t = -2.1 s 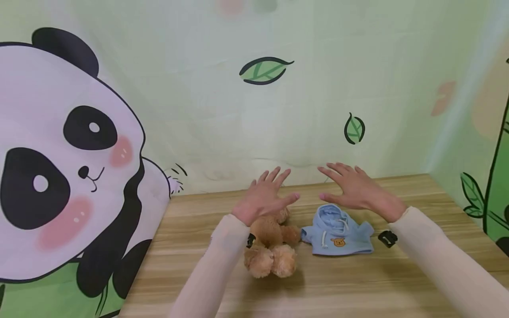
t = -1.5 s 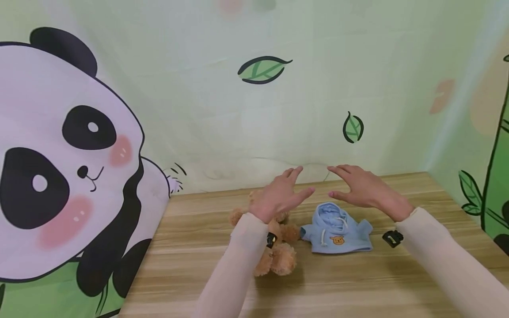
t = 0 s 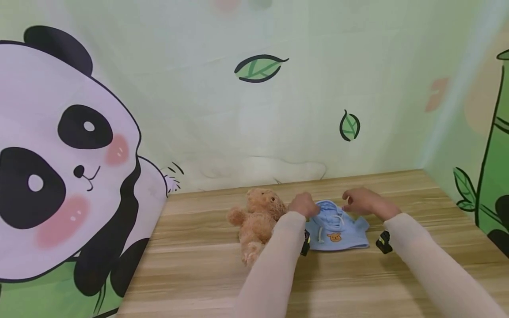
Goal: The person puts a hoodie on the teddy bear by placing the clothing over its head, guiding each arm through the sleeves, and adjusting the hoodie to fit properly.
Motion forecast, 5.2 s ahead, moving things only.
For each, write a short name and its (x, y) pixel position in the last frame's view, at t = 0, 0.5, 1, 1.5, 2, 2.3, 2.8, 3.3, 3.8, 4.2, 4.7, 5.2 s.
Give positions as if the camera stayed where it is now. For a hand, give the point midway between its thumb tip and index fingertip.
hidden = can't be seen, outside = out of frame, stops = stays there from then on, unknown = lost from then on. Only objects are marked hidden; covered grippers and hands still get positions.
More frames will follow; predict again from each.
light blue toy hoodie: (335, 229) (334, 229) (335, 228) (335, 223) (334, 209) (333, 200) (329, 189) (316, 187) (297, 187) (281, 194) (270, 207) (268, 215)
left hand: (307, 206) (306, 215) (307, 214) (307, 206) (309, 195) (308, 185) (306, 175) (294, 172) (274, 173) (258, 179) (250, 189) (249, 198)
right hand: (333, 200) (335, 211) (335, 211) (336, 203) (337, 193) (338, 184) (334, 175) (325, 174) (307, 174) (293, 180) (282, 192) (280, 201)

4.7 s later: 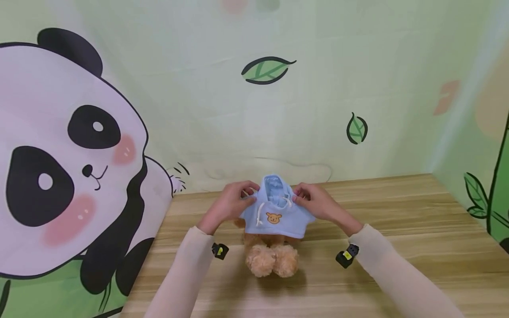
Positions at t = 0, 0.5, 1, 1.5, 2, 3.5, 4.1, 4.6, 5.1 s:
light blue toy hoodie: (275, 209) (274, 217) (271, 218) (267, 217) (261, 215) (302, 218) (301, 218) (301, 217) (302, 213)
brown teddy bear: (270, 246) (270, 246) (270, 246) (265, 245) (258, 243) (306, 244) (309, 233) stops
left hand: (255, 191) (254, 200) (249, 203) (240, 210) (237, 212) (282, 228) (286, 229) (282, 228) (280, 221)
right hand: (287, 194) (285, 203) (283, 206) (282, 212) (279, 212) (316, 213) (312, 223) (312, 224) (312, 218)

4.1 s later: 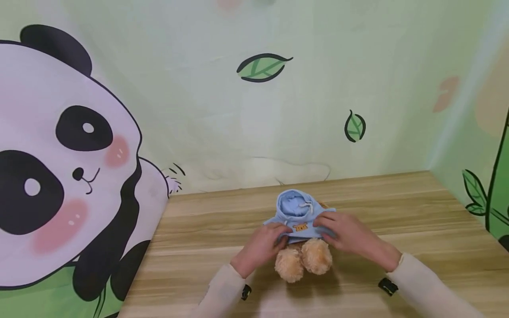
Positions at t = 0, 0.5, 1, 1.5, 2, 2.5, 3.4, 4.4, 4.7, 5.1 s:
light blue toy hoodie: (299, 218) (300, 217) (300, 213) (297, 200) (299, 182) (302, 166) (305, 177) (304, 187) stops
brown teddy bear: (303, 252) (303, 252) (303, 252) (303, 252) (303, 252) (303, 252) (303, 252) (303, 252) (303, 252) (307, 238)
left hand: (284, 229) (281, 229) (278, 222) (278, 197) (279, 178) (285, 170) (290, 180) (292, 195) (291, 195) (291, 200)
right hand: (310, 223) (310, 224) (310, 217) (302, 201) (304, 180) (308, 165) (310, 179) (315, 196) (314, 200) (309, 199)

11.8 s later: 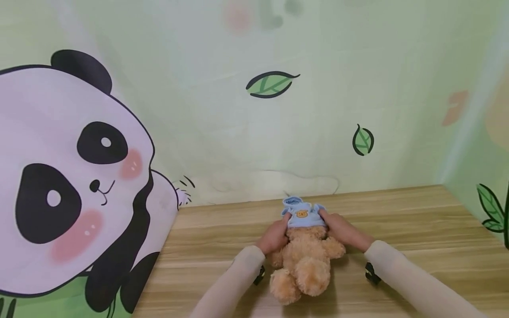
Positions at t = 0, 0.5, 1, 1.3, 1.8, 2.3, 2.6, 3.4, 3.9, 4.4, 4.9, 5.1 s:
left hand: (285, 220) (287, 217) (288, 217) (283, 221) (283, 225) (287, 224) (286, 225) (290, 232) (287, 238) (289, 240) stops
right hand: (313, 217) (313, 216) (310, 218) (314, 219) (314, 221) (313, 223) (312, 224) (306, 227) (308, 234) stops

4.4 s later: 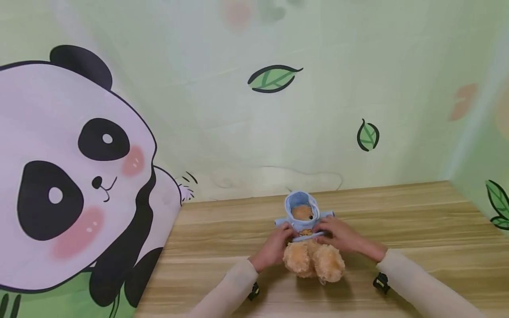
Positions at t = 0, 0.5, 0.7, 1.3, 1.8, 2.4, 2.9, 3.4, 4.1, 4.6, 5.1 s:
light blue toy hoodie: (304, 219) (304, 219) (304, 219) (305, 220) (307, 217) (307, 218) (305, 217) (309, 211) (311, 207) (315, 201) (305, 193)
brown teddy bear: (310, 248) (312, 248) (313, 247) (313, 247) (315, 246) (314, 245) (313, 245) (309, 245) (304, 243) (305, 239) (303, 236)
left hand: (291, 237) (292, 234) (294, 236) (293, 235) (293, 231) (290, 236) (292, 237) (287, 230) (282, 221) (282, 219) (285, 213)
right hand: (306, 231) (306, 229) (307, 231) (308, 231) (312, 226) (311, 229) (308, 227) (305, 229) (304, 224) (304, 218) (307, 212)

